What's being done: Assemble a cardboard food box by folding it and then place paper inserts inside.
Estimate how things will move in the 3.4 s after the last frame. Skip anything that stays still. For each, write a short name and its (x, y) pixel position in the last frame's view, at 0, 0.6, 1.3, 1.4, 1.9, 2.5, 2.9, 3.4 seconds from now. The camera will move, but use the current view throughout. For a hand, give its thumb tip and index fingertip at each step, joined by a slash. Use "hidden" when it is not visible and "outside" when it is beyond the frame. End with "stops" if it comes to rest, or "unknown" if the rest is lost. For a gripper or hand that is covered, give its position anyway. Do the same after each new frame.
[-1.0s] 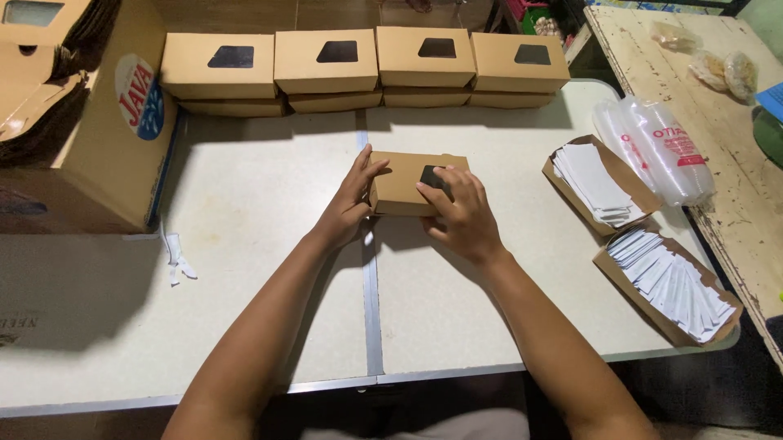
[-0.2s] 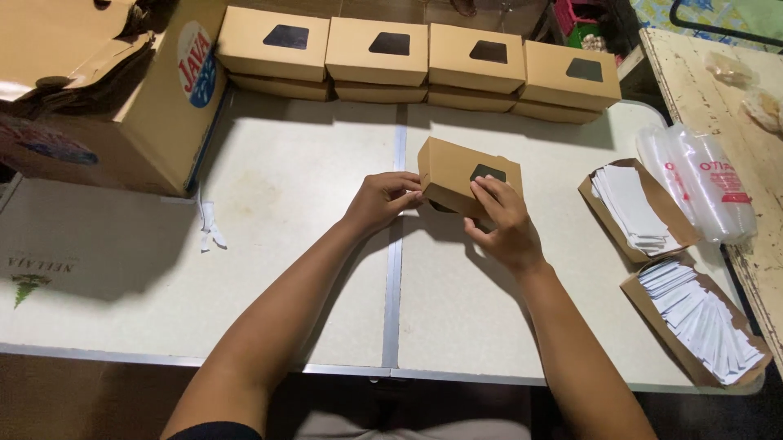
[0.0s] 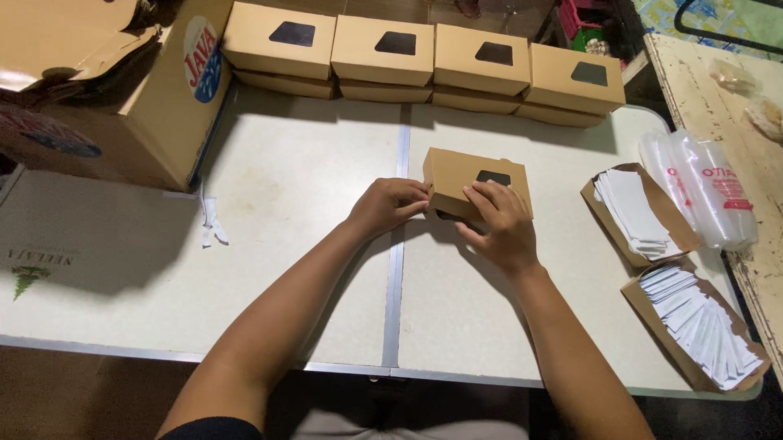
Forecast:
brown cardboard food box with window: (475, 186) (475, 184) (462, 184) (462, 183) (460, 198) (464, 208) (461, 214) (460, 220)
left hand: (428, 203)/(429, 200) (425, 204)/(415, 198) (419, 215)/(437, 176) (418, 213)/(438, 172) (418, 234)/(433, 181) (420, 246)/(439, 191) (418, 249)/(444, 194) (419, 253)/(450, 185)
right hand: (460, 222)/(466, 188) (458, 217)/(463, 190) (444, 214)/(477, 177) (447, 215)/(479, 177) (469, 232)/(495, 171) (474, 249)/(486, 182) (477, 263)/(488, 185) (469, 262)/(474, 202)

